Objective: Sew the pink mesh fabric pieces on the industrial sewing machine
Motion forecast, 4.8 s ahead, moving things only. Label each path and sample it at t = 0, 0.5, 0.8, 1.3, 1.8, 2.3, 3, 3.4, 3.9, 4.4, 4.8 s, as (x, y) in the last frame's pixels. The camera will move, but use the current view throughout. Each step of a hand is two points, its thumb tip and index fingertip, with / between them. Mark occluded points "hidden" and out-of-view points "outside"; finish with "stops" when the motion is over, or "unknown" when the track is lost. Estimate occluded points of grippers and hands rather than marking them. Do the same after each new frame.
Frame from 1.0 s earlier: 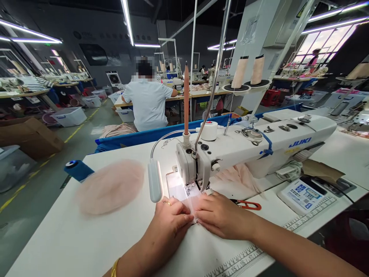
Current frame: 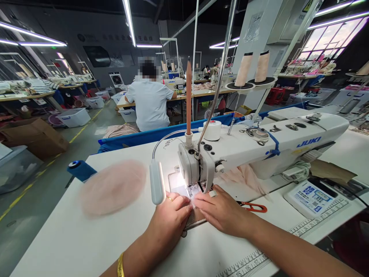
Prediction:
sheer pink mesh fabric piece: (193, 200) (192, 198) (190, 191) (184, 192) (174, 239) (198, 244) (196, 235) stops
left hand: (186, 206)/(194, 211) (184, 204)/(192, 210) (184, 200)/(191, 201) (182, 210)/(180, 195) (163, 217)/(162, 214) (182, 216)/(185, 225) (186, 213)/(194, 207) (185, 211)/(193, 210) (184, 210)/(193, 208) (184, 210)/(192, 213) (184, 210)/(192, 214)
right hand: (205, 208)/(200, 210) (206, 207)/(199, 209) (204, 201)/(195, 199) (203, 205)/(192, 200) (198, 255)/(181, 256) (214, 250)/(208, 228) (197, 213)/(199, 219) (197, 211)/(201, 219) (198, 213)/(200, 221) (197, 212)/(200, 220) (197, 216)/(192, 213)

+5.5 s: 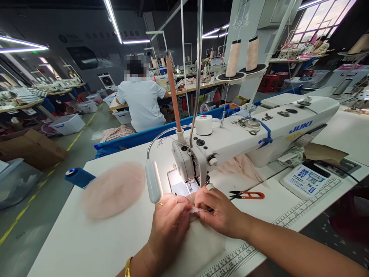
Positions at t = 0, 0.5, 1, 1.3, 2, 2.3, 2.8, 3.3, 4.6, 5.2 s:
sheer pink mesh fabric piece: (199, 230) (199, 231) (199, 231) (199, 235) (201, 229) (202, 227) (203, 222) (204, 220) (197, 196) (197, 203)
left hand: (185, 208)/(193, 211) (185, 207)/(193, 209) (185, 208)/(193, 212) (188, 213)/(196, 217) (190, 207)/(191, 209) (192, 207)/(195, 211) (189, 207)/(195, 200) (191, 205)/(194, 197) (190, 197)/(193, 200) (189, 207)/(195, 211)
right hand: (198, 209)/(200, 212) (200, 208)/(202, 215) (199, 209)/(198, 214) (203, 216)/(204, 221) (197, 195)/(198, 197) (202, 197)/(202, 198) (203, 195)/(197, 199) (202, 191)/(196, 194) (204, 189)/(205, 197) (203, 234)/(204, 217)

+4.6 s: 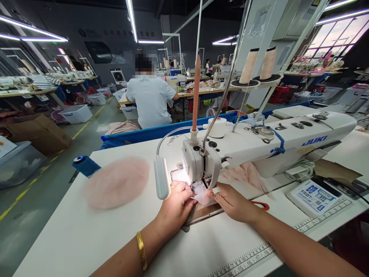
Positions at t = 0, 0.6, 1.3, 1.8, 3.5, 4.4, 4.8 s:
sheer pink mesh fabric piece: (201, 198) (200, 204) (198, 205) (198, 205) (193, 210) (197, 199) (195, 199)
left hand: (193, 198)/(195, 201) (192, 207)/(198, 213) (188, 200)/(195, 204) (189, 201)/(195, 202) (194, 221)/(186, 225) (193, 207)/(197, 212) (192, 209)/(194, 219)
right hand: (209, 191)/(209, 200) (205, 237)/(205, 220) unknown

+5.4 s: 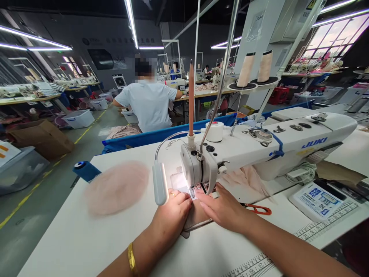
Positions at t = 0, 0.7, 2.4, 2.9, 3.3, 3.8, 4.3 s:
sheer pink mesh fabric piece: (193, 195) (181, 203) hidden hidden hidden hidden hidden
sheer pink mesh fabric piece: hidden hidden hidden (231, 169) (232, 182) (212, 238) (197, 257)
left hand: (187, 202)/(192, 206) (174, 209)/(173, 219) unknown
right hand: (205, 201)/(196, 195) (201, 220)/(188, 220) (187, 226)/(189, 226) (234, 168)/(230, 167) (234, 192)/(232, 195) (223, 236)/(215, 229) (217, 253)/(211, 253)

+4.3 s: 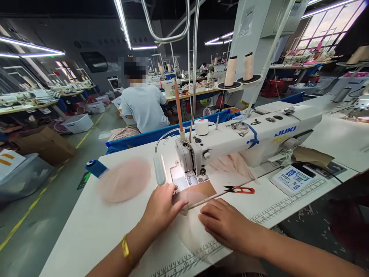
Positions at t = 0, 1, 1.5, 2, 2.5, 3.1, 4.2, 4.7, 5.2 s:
sheer pink mesh fabric piece: (192, 226) (194, 210) (195, 210) (194, 210) (194, 211) (194, 210) (203, 223) (201, 218) (199, 213)
left hand: (184, 200)/(177, 200) (190, 191)/(187, 201) (192, 191)/(189, 199) (193, 192)/(189, 197) (193, 193)/(189, 199) (194, 190)/(190, 198) (203, 210)/(196, 223) (190, 196)/(193, 202) (190, 194)/(194, 195)
right hand: (208, 223)/(203, 223) (194, 193)/(193, 193) (193, 192)/(193, 192) (194, 192)/(194, 195) (194, 191)/(195, 195) (190, 193)/(192, 192) (199, 204)/(203, 206) (195, 188)/(194, 191) (199, 191)/(191, 192)

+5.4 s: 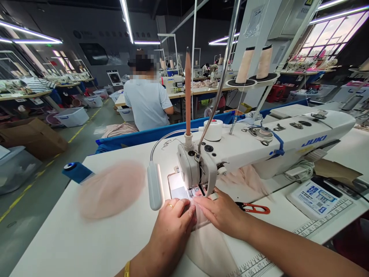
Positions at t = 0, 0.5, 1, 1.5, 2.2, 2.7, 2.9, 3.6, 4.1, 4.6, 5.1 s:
sheer pink mesh fabric piece: (204, 236) (205, 233) (204, 235) (196, 203) (194, 205) (199, 216) (199, 216) (196, 213) (195, 200) (195, 213) (195, 206)
left hand: (190, 212)/(196, 210) (191, 209)/(195, 203) (199, 247)/(197, 219) (188, 206)/(190, 209) (196, 206)/(191, 217) (196, 227)/(200, 236) (193, 223)/(197, 233) (186, 213)/(193, 221) (184, 209)/(190, 219) (188, 224)/(196, 234) (186, 214)/(189, 225)
right hand: (205, 203)/(195, 204) (204, 198)/(195, 198) (204, 227)/(200, 216) (206, 198)/(203, 199) (204, 200)/(202, 207) (204, 243)/(216, 232) (203, 239)/(215, 230) (201, 228)/(201, 218) (203, 198)/(199, 205) (202, 237)/(208, 227) (201, 219)/(204, 214)

